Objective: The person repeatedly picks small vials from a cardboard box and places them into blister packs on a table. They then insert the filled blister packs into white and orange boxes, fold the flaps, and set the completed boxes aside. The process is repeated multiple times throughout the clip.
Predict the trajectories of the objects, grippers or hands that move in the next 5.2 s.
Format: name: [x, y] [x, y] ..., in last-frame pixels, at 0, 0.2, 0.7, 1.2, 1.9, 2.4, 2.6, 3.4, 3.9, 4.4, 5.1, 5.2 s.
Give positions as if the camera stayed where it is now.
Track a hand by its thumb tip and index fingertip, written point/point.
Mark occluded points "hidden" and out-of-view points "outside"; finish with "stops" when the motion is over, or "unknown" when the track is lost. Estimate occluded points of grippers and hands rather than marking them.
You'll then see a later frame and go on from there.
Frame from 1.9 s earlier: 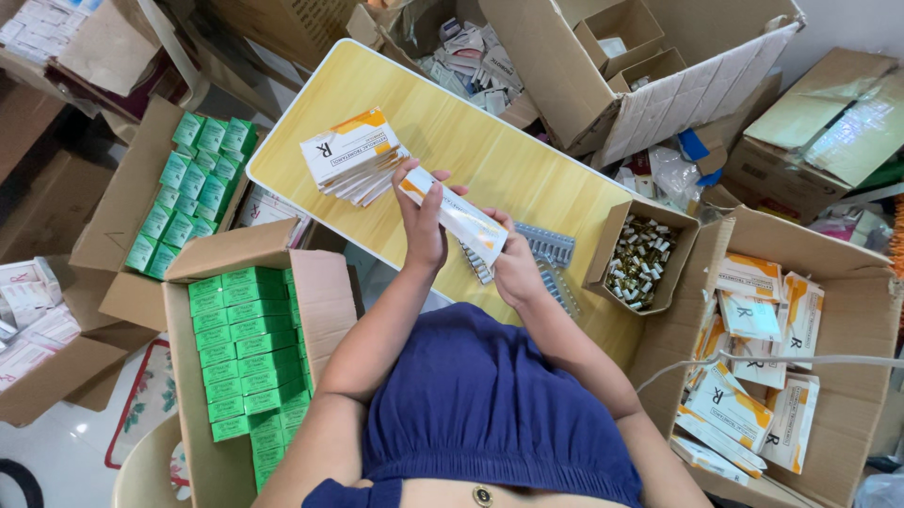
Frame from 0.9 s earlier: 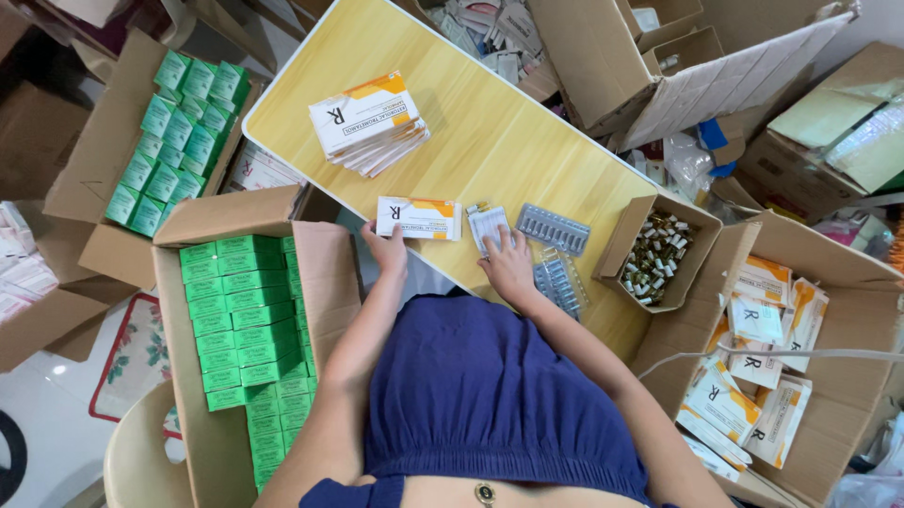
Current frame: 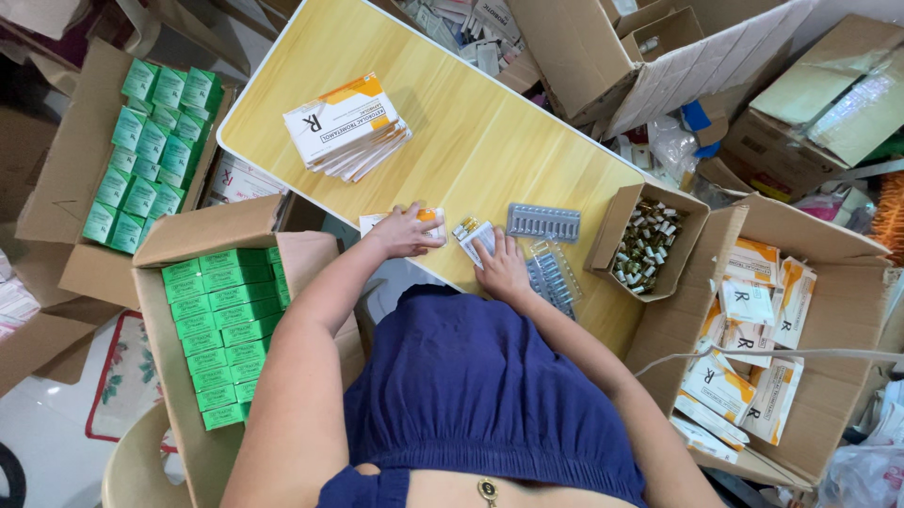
white and orange Rx box: [403, 227] [403, 228] [400, 226] [400, 225] [400, 228] [402, 230] [402, 229] [469, 189] [482, 198] [484, 203] [477, 209] [476, 208]
folded paper leaflet: [480, 243] [480, 240] [474, 239] [456, 243] [448, 241] [445, 235] [448, 232] hidden hidden hidden hidden hidden
small filled vial blister pack: [475, 237] [473, 236] [466, 233] [444, 236] [439, 239] [436, 235] hidden hidden hidden hidden hidden hidden
left hand: [424, 249]/[441, 243] [425, 250]/[441, 247] [417, 249]/[436, 249] [412, 254]/[434, 257] [415, 256]/[441, 241] [418, 255]/[440, 227] [416, 253]/[439, 224] [476, 219]/[464, 156] [491, 221]/[479, 177] [496, 228]/[482, 176] [487, 235]/[481, 178] [488, 235]/[482, 178]
right hand: [477, 268]/[474, 237] [472, 270]/[468, 235] [474, 263]/[461, 236] [464, 271]/[440, 251] [455, 267]/[442, 240] [453, 259]/[440, 246] [451, 261]/[438, 245] [486, 199]/[481, 180] [492, 206]/[499, 194] [491, 212]/[497, 203] [484, 212]/[490, 208] [484, 211]/[490, 207]

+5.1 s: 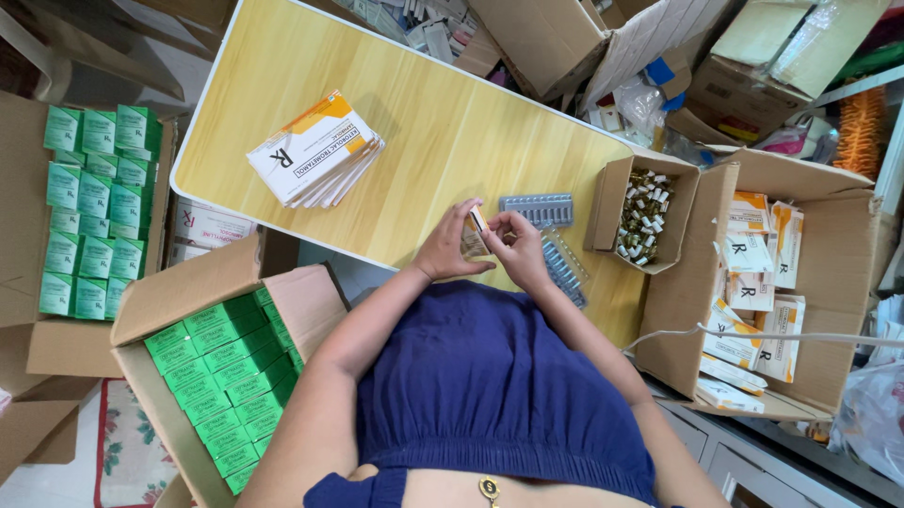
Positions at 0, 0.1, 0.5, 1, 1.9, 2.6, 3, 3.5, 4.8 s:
white and orange Rx box: [476, 230] [475, 230] [478, 225] [482, 223] [484, 218] [478, 219] [484, 217] [410, 221] [425, 202]
left hand: [491, 256]/[475, 199] [492, 255]/[477, 198] [491, 250]/[478, 196] [495, 252]/[483, 219] [501, 247]/[494, 226] [496, 248]/[485, 224] [493, 244]/[491, 212] [447, 226]/[441, 194] [679, 295]/[671, 255]
right hand: [484, 232]/[489, 227] [484, 232]/[489, 225] [486, 233]/[490, 226] [490, 228]/[495, 225] [500, 227]/[504, 223] [495, 246]/[490, 234] [492, 243]/[499, 224] [615, 249]/[631, 224] [763, 298]/[782, 270]

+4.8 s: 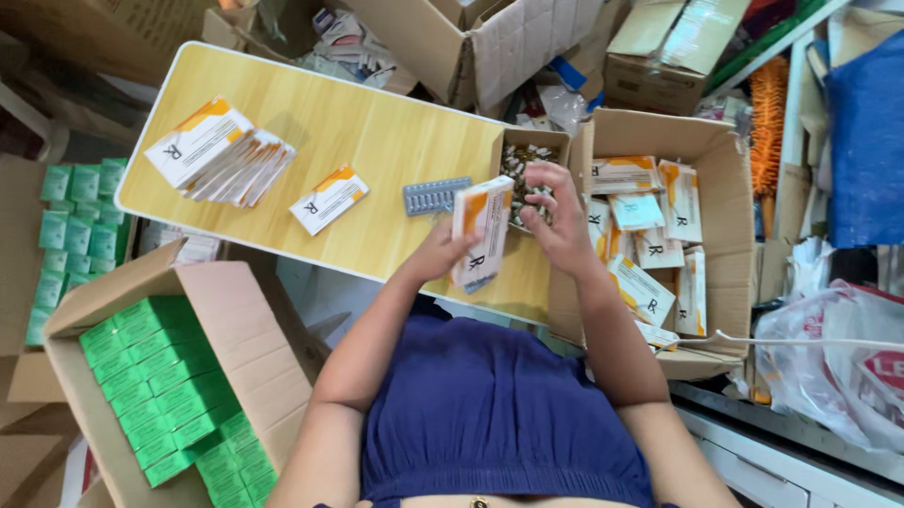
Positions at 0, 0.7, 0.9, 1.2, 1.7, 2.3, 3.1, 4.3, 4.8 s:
white and orange Rx box: [482, 233] [384, 183] [347, 175] [337, 167] [329, 165] [348, 186] [321, 136] [371, 149] [371, 149]
folded paper leaflet: hidden hidden hidden hidden hidden hidden [401, 210] [372, 221] [372, 221]
clear plastic blister tray: [453, 240] [453, 240] [453, 240] [453, 240] [453, 240] [453, 240] [453, 240] [470, 238] [450, 202]
left hand: [484, 230]/[485, 200] [368, 178]/[350, 175] [325, 162]/[363, 163] [296, 154]/[350, 154] [311, 148]/[321, 147] [333, 166]/[315, 163] [323, 115]/[269, 95] [428, 214]/[428, 206] [428, 194]/[438, 184]
right hand: [521, 209]/[530, 180] [409, 196]/[422, 195] [370, 207]/[369, 194] [353, 185]/[352, 172] [341, 191]/[337, 179] [343, 186]/[341, 165] [402, 211]/[408, 213] [437, 218]/[443, 193] [475, 169]/[481, 159]

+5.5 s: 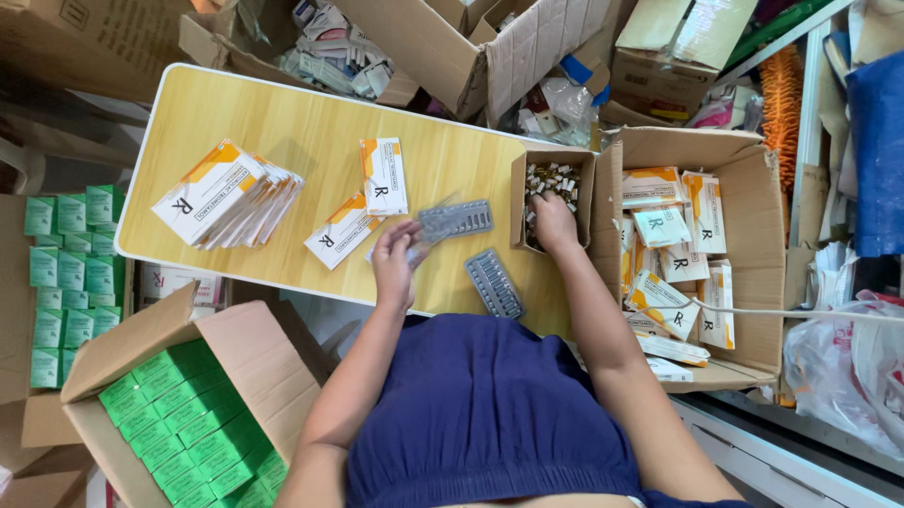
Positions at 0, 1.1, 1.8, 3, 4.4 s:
clear plastic blister tray: [428, 229] [507, 207] [468, 209] [490, 231] [500, 224]
small amber vial: hidden [478, 230] [437, 226] [452, 232] [462, 231]
left hand: [405, 237]/[409, 224] [456, 209]/[480, 198] [420, 208]/[441, 200] [463, 246]/[467, 213] [476, 234]/[482, 203]
right hand: [540, 216]/[533, 208] [482, 255]/[475, 233] [542, 201]/[542, 201] [558, 184]/[553, 182] [490, 251]/[487, 241]

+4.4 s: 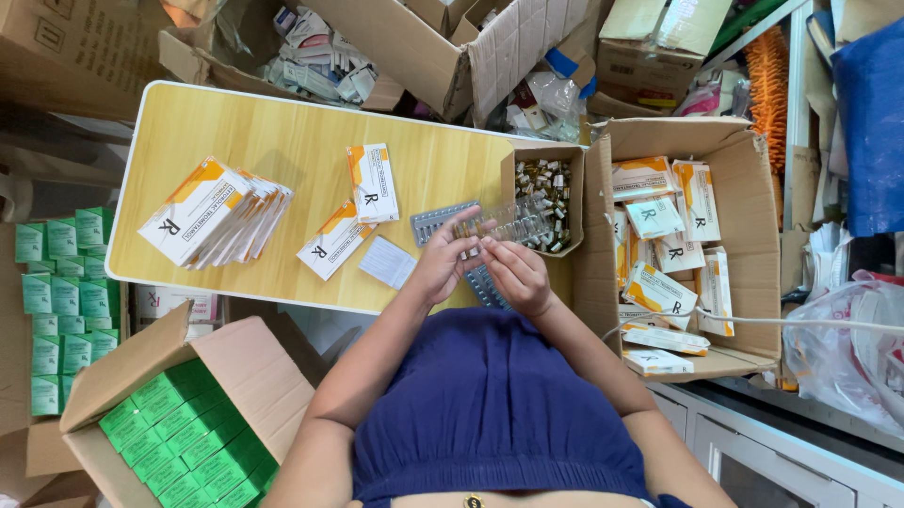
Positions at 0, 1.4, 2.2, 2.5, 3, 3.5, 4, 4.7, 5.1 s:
clear plastic blister tray: [497, 229] [479, 216] [460, 212] [469, 224] [468, 220] [459, 227] [450, 227] [454, 230] [468, 233]
small amber vial: [459, 237] [445, 233] [425, 229] [439, 225] [437, 224] [430, 224] [419, 218] [424, 208] [444, 209]
small amber vial: [466, 236] [452, 229] [432, 225] [448, 225] [447, 222] [438, 226] [427, 222] [433, 213] [449, 216]
small amber vial: [476, 246] [461, 224] [440, 220] [456, 224] [455, 222] [447, 227] [436, 226] [440, 219] [456, 223]
small amber vial: hidden hidden [551, 183] [484, 229] [474, 224] [459, 229] [445, 229] [449, 224] [463, 230]
small amber vial: hidden hidden hidden hidden hidden hidden hidden [489, 227] [472, 241]
left hand: [473, 239]/[477, 208] [470, 228]/[465, 210] [453, 227]/[442, 211] [469, 232]/[457, 215] [461, 237]/[461, 204] [460, 229]/[466, 220] [458, 235]/[460, 219] [457, 230]/[462, 221] [465, 242]/[472, 221]
right hand: [488, 256]/[485, 247] [475, 234]/[479, 225] [554, 186]/[552, 184] [502, 222]/[492, 221] [490, 214]/[485, 211] [487, 231]/[474, 226] [536, 187]/[537, 182] [496, 227]/[493, 224] [490, 253]/[472, 241]

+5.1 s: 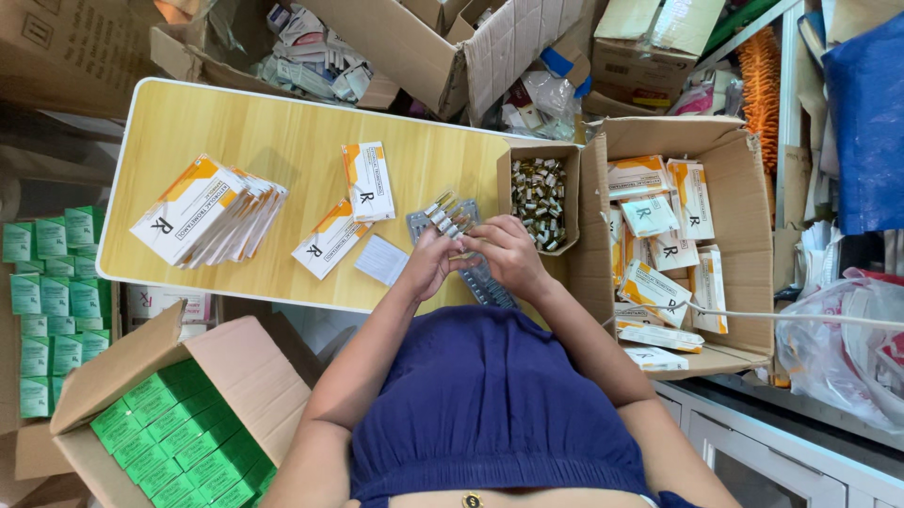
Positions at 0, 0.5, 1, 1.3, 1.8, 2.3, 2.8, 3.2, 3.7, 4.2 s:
clear plastic blister tray: [459, 230] [441, 219] [437, 209] [447, 212] [450, 216] [431, 215] [440, 218] [439, 212] [446, 215] [436, 212]
small amber vial: [435, 206] [412, 202] [398, 205] [407, 212] [409, 218] [389, 212] [403, 212] [400, 215] [407, 217] [395, 214]
small amber vial: [441, 213] [419, 207] [406, 207] [416, 213] [419, 218] [399, 213] [412, 215] [409, 214] [417, 217] [405, 213]
small amber vial: [448, 220] [426, 213] [416, 208] [426, 214] [429, 218] [409, 214] [420, 217] [419, 216] [427, 218] [413, 213]
small amber vial: [455, 227] [435, 219] [425, 211] [436, 215] [439, 219] [419, 216] [430, 218] [428, 217] [437, 218] [423, 215]
small amber vial: [463, 237] [444, 225] [434, 212] [445, 216] [449, 219] [427, 218] [439, 219] [438, 217] [445, 218] [433, 214]
small amber vial: hidden hidden [498, 211] [466, 224] [464, 221] [437, 219] [447, 220] [447, 216] [455, 217] [443, 214]
small amber vial: hidden hidden hidden hidden hidden hidden hidden [503, 202] [469, 223] [460, 217]
left hand: [456, 239]/[463, 218] [445, 239]/[445, 206] [445, 223]/[438, 196] [455, 223]/[453, 198] [455, 224]/[453, 197] [438, 226]/[434, 200] [450, 228]/[446, 204] [447, 221]/[444, 200] [453, 223]/[449, 199] [441, 218]/[437, 195]
right hand: [481, 249]/[463, 237] [538, 202]/[530, 197] [498, 216]/[501, 204] [465, 230]/[469, 220] [464, 232]/[470, 222] [528, 196]/[535, 181] [527, 203]/[527, 198] [497, 206]/[505, 196] [467, 227]/[474, 218] [527, 218]/[527, 211]

